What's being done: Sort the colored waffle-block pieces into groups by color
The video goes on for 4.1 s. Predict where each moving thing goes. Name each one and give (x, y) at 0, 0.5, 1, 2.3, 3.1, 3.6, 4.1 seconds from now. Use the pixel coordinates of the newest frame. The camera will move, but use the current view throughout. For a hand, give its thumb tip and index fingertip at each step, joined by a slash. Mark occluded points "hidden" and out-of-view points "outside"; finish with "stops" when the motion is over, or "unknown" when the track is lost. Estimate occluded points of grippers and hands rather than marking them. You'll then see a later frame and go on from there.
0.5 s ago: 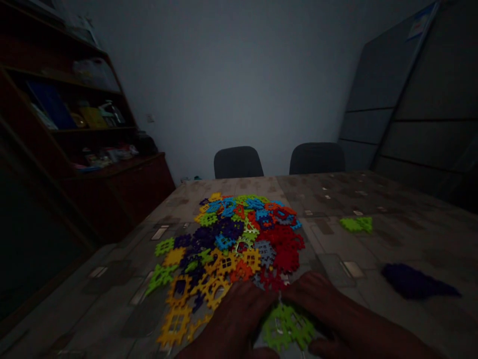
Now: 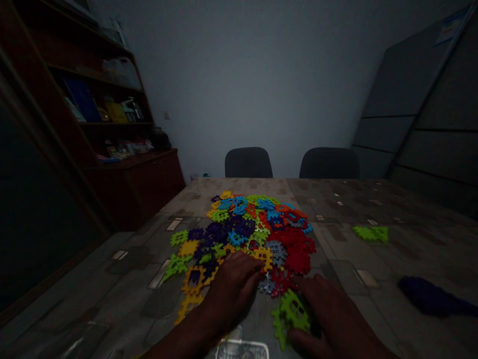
lime green square waffle piece: (290, 317) (286, 330) (285, 331) (287, 320) (292, 323) (293, 324) (290, 329)
lime green ring-shaped waffle piece: (320, 316) (329, 300) (329, 300) (329, 300) (329, 300) (329, 300) (335, 293)
small lime green waffle piece: hidden hidden hidden (258, 234) (262, 232) (327, 286) (324, 302)
left hand: (258, 271)/(265, 271) (259, 275)/(267, 277) (258, 276)/(266, 276) (293, 329)/(290, 302) (293, 336)/(292, 307) (296, 319)/(294, 308) (292, 341)/(294, 304)
right hand: (295, 340)/(284, 285) (294, 358)/(266, 295) outside/(262, 288) (258, 231)/(259, 224) (267, 232)/(261, 230) (338, 290)/(322, 282) (357, 327)/(315, 290)

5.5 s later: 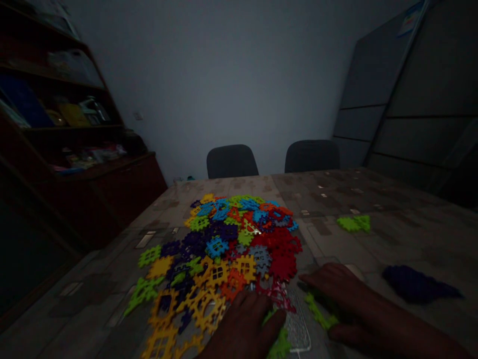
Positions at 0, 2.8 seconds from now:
lime green square waffle piece: (280, 343) (271, 335)
left hand: outside/(283, 315) (246, 357)/(261, 308)

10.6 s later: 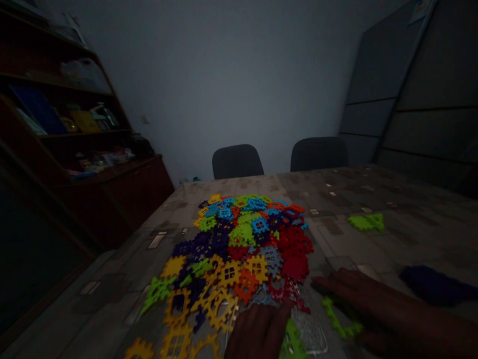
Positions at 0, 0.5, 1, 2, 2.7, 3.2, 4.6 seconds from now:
lime green square waffle piece: hidden hidden (297, 271) (332, 208) (333, 210) (338, 213) (346, 216)
lime green ring-shaped waffle piece: (341, 319) (353, 295) (363, 200) (350, 212) (351, 213) (353, 214) hidden
right hand: (370, 341)/(319, 284) (388, 322)/(330, 259) (367, 209)/(349, 185) (348, 213)/(341, 207) (347, 211)/(340, 205) (348, 213)/(342, 207) (345, 211)/(340, 205)

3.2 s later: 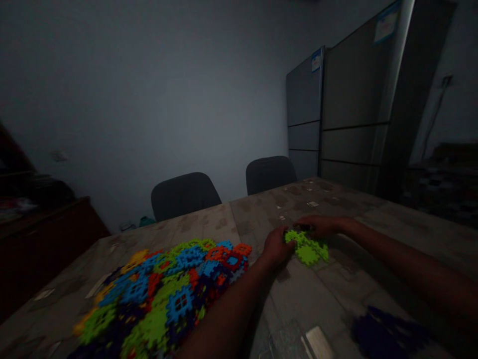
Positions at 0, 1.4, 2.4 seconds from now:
left hand: (296, 239)/(292, 231) (302, 247)/(297, 235) (290, 271)/(295, 258)
right hand: (300, 238)/(294, 232) (297, 235)/(293, 229) (313, 236)/(310, 229)

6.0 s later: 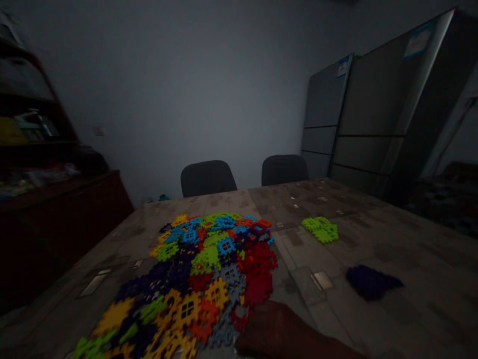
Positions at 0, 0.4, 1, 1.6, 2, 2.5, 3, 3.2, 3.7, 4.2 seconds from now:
bunch of dark purple waffle pieces: (371, 282) (371, 282) (369, 281) (374, 287) (376, 291) (378, 292) stops
right hand: (239, 350)/(239, 355) (320, 242)/(328, 255) (350, 251)/(361, 265) (359, 263)/(359, 272) (363, 268)/(361, 275) (367, 270)/(363, 275) (373, 275)/(368, 277) (369, 267)/(363, 267) (312, 288)/(298, 283) (260, 308)/(244, 279)

